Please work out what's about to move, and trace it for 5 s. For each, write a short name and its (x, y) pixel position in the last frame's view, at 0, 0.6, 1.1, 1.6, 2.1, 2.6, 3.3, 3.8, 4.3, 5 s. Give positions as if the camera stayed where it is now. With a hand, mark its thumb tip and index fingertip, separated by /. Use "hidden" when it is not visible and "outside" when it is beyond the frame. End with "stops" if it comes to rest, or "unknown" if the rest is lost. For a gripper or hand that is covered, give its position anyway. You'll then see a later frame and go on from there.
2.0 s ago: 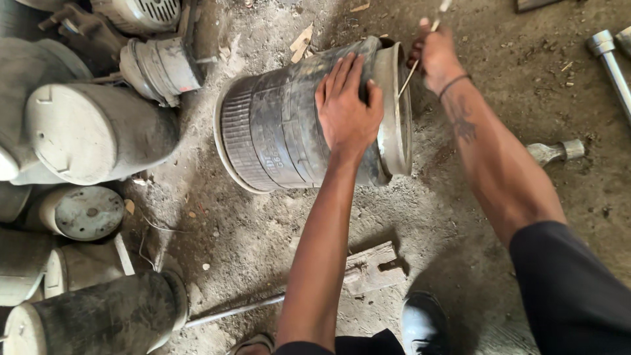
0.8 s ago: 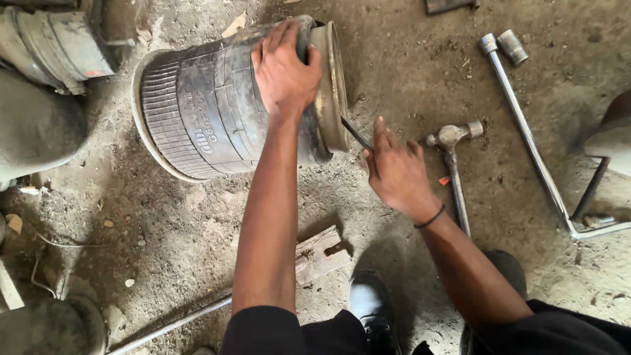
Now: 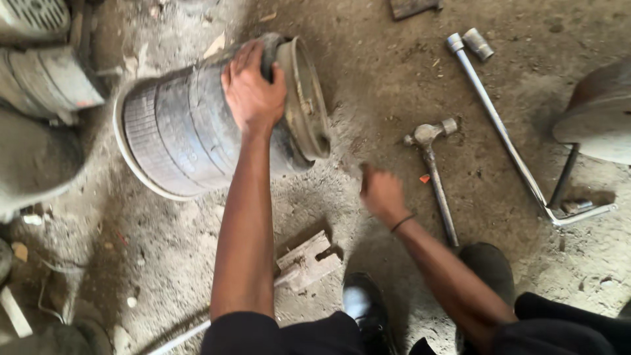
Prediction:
gray rubber air spring with metal ends: (219, 118) (218, 119) (234, 114) (234, 114) (219, 121) (224, 119) (214, 117) hidden hidden (214, 125)
large open-ended steel wrench: (366, 177) (314, 116) (307, 94) (295, 106) (314, 127) (325, 140) (331, 167) (250, 144) hidden hidden
left hand: (274, 64)/(258, 40) (281, 61)/(264, 38) (296, 45)/(285, 39) (298, 41)/(290, 38) (283, 49)/(270, 41) (249, 69)/(235, 43) (312, 38)/(285, 32) unknown
right hand: (366, 176)/(361, 166) (354, 93)/(352, 105) (365, 55)/(370, 55) (353, 65)/(357, 70) (331, 111)/(340, 106) (322, 192)/(330, 164) (362, 174)/(362, 168) (324, 114)/(333, 112) (307, 88)/(308, 93) (306, 104)/(314, 100)

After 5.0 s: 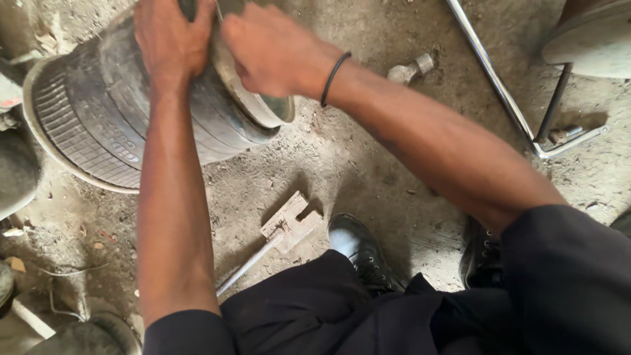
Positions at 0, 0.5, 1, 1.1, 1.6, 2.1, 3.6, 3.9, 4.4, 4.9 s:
gray rubber air spring with metal ends: (153, 104) (152, 101) (151, 98) (154, 98) (159, 98) (163, 109) (160, 89) (182, 115) (180, 101) (177, 108)
large open-ended steel wrench: hidden (260, 88) (312, 109) (314, 100) (338, 105) (363, 128) stops
right hand: (250, 62)/(258, 55) (290, 99)/(294, 97) (328, 134)/(331, 110) (323, 130)/(329, 111) (347, 129)/(353, 108) (218, 70)/(240, 74) (230, 26)/(221, 46) (210, 24)/(201, 45) (226, 30)/(211, 44) (233, 48)/(212, 54)

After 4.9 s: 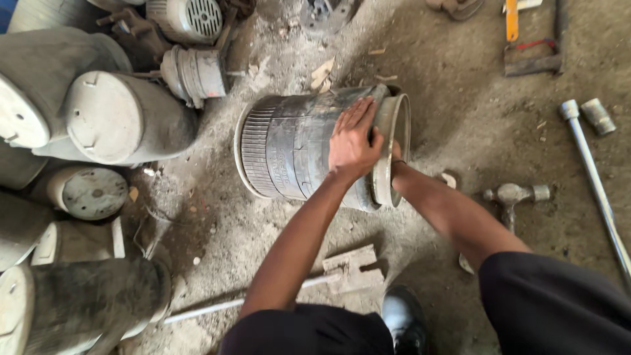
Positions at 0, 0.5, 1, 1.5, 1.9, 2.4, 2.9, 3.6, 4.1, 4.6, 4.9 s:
gray rubber air spring with metal ends: (322, 146) (327, 156) (333, 146) (338, 129) (334, 139) (342, 141) (336, 141) (343, 129) (334, 149) (346, 138) (347, 121)
left hand: (377, 125)/(374, 93) (368, 171)/(380, 145) (385, 159)/(400, 133) (418, 127)/(428, 102) (393, 151)/(406, 120) (409, 143)/(420, 112) (399, 145)/(411, 115) (430, 122)/(430, 95) (382, 161)/(396, 132) (415, 136)/(424, 106) (438, 110)/(438, 85)
right hand: (378, 122)/(358, 120) (360, 190)/(363, 169) (378, 194)/(371, 174) (375, 164)/(377, 162) (375, 160)/(373, 163) (370, 157)/(366, 160) (376, 161)/(374, 162) (377, 160)/(380, 154) (374, 165)/(371, 168) (388, 135)/(374, 137) (381, 153)/(383, 142)

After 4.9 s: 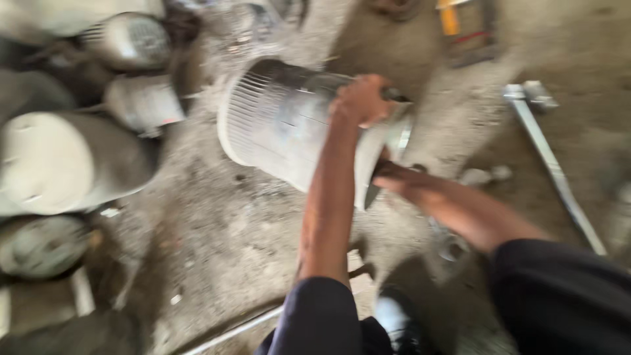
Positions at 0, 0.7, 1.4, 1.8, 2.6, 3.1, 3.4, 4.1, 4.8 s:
gray rubber air spring with metal ends: (311, 128) (297, 168) (306, 140) (309, 122) (297, 177) (308, 143) (307, 139) (311, 131) (304, 144)
left hand: (395, 106)/(391, 83) (334, 184)/(339, 161) (381, 127)/(378, 100) (400, 85)/(389, 69) (325, 200)/(327, 175) (377, 132)/(374, 102) (380, 125)/(374, 97) (401, 111)/(385, 90) (372, 138)/(372, 112)
right hand: (349, 155)/(349, 144) (328, 181)/(323, 187) (341, 167)/(337, 171) (342, 153)/(348, 148) (317, 192)/(320, 200) (332, 162)/(331, 137) (356, 161)/(351, 162) (361, 168)/(363, 150) (362, 184)/(357, 165)

